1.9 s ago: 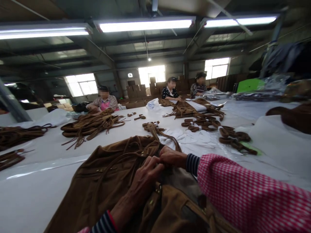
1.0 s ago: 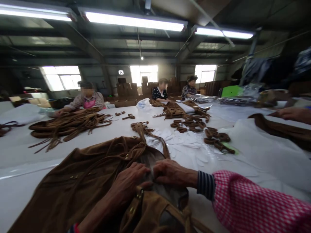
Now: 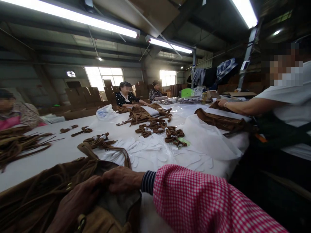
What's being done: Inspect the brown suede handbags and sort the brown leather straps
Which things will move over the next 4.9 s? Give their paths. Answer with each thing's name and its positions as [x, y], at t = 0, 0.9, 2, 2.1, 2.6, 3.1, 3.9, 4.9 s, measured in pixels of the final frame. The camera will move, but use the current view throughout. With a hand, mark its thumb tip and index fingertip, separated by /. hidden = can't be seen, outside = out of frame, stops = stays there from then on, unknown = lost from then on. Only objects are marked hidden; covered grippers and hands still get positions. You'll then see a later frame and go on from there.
brown suede handbag: [70, 206] outside outside outside outside outside outside outside
left hand: [100, 186]/[102, 190] [99, 181]/[98, 187] [99, 183]/[99, 187] [99, 183]/[100, 186] [100, 184]/[100, 186] [96, 184]/[97, 187] [92, 185]/[95, 189] [93, 185]/[97, 187]
right hand: [107, 192]/[105, 187] [174, 167]/[171, 169] [168, 228]/[154, 230] outside [160, 162]/[161, 160] [147, 163]/[146, 164] [112, 182]/[112, 186] [113, 185]/[112, 188]

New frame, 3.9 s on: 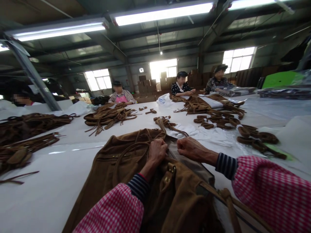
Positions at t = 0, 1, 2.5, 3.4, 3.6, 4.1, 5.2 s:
brown suede handbag: [143, 186] [148, 185] [137, 167] [141, 174] [142, 173] [142, 175] [142, 177]
coiled brown strap with white band: hidden hidden [202, 114] [216, 155] stops
right hand: [181, 151]/[180, 153] [181, 153]/[180, 155] [208, 112]/[206, 113] [206, 146]/[206, 146] [199, 146]/[200, 146] [209, 145]/[209, 147] [209, 144]/[209, 148]

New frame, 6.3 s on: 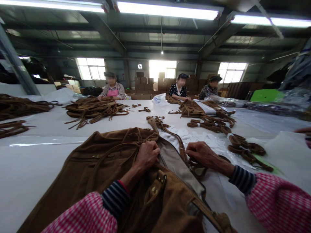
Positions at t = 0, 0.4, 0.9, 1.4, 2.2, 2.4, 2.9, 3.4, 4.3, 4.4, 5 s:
brown suede handbag: [125, 184] [130, 191] [132, 192] [133, 192] [130, 190] [130, 189] [131, 187] [132, 185] [131, 183] [134, 184] [131, 185]
coiled brown strap with white band: [207, 165] [195, 154] [184, 155] [185, 156] [180, 158] [181, 158] [184, 160] [184, 158] [178, 159] [178, 159] [176, 162]
left hand: [158, 151]/[160, 154] [157, 153]/[160, 155] [158, 153]/[160, 154] [158, 153]/[160, 154] [156, 158]/[162, 157] [157, 155]/[161, 156] [159, 150]/[160, 150] [160, 142]/[159, 145] [164, 141]/[160, 145] [165, 142]/[160, 146] [163, 147]/[162, 149]
right hand: [188, 152]/[189, 156] [172, 153]/[176, 156] [168, 155]/[170, 158] [169, 156]/[170, 159] [166, 156]/[168, 159] [167, 155]/[166, 158] [175, 150]/[175, 152] [179, 143]/[182, 149] [163, 138]/[168, 146] [163, 140]/[167, 148] [161, 144]/[166, 152]

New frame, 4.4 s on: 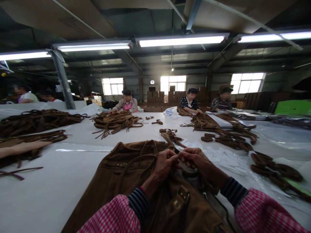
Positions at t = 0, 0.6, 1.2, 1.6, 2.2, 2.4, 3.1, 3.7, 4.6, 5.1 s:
brown suede handbag: [153, 194] [150, 195] [150, 197] [151, 193] [149, 193] [149, 194] [147, 192] [148, 194] [151, 199] [150, 186]
coiled brown strap with white band: [195, 173] [193, 177] [191, 176] hidden hidden hidden [186, 175] [186, 176] [202, 175] hidden
left hand: [182, 155]/[176, 158] [179, 160]/[178, 161] [179, 164]/[178, 164] [181, 164]/[180, 163] [180, 164]/[178, 163] [179, 164]/[178, 163] [178, 163]/[178, 165] [177, 164]/[177, 167] [166, 165]/[170, 167] [169, 151]/[169, 155]
right hand: [179, 152]/[183, 161] [178, 157]/[182, 165] [177, 159]/[183, 168] [179, 161]/[184, 167] [179, 159]/[181, 162] [179, 161]/[181, 164] [177, 159]/[181, 163] [177, 161]/[181, 164] [201, 170]/[193, 170] [182, 174]/[179, 177]

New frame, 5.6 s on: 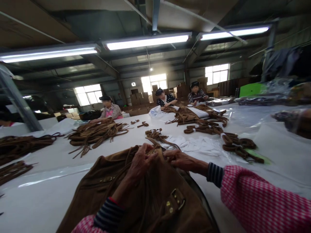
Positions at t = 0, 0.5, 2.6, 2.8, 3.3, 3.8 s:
brown suede handbag: [141, 197] [141, 198] [139, 199] [140, 200] [138, 205] outside
left hand: [157, 152]/[153, 151] [174, 172]/[172, 168] unknown

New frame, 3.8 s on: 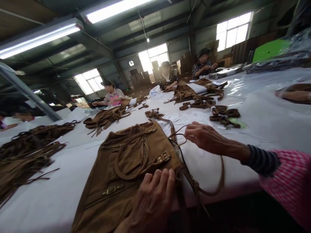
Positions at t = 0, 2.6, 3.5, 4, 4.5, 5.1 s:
brown suede handbag: [134, 175] [135, 168] [104, 170] [110, 166] [106, 168] [121, 157]
left hand: [171, 189]/[175, 173] [91, 196]/[90, 188] unknown
right hand: [188, 138]/[189, 142] [169, 151]/[178, 156] [113, 129]/[111, 126] [159, 155]/[158, 139] [152, 144]/[156, 136] [150, 131]/[156, 130]

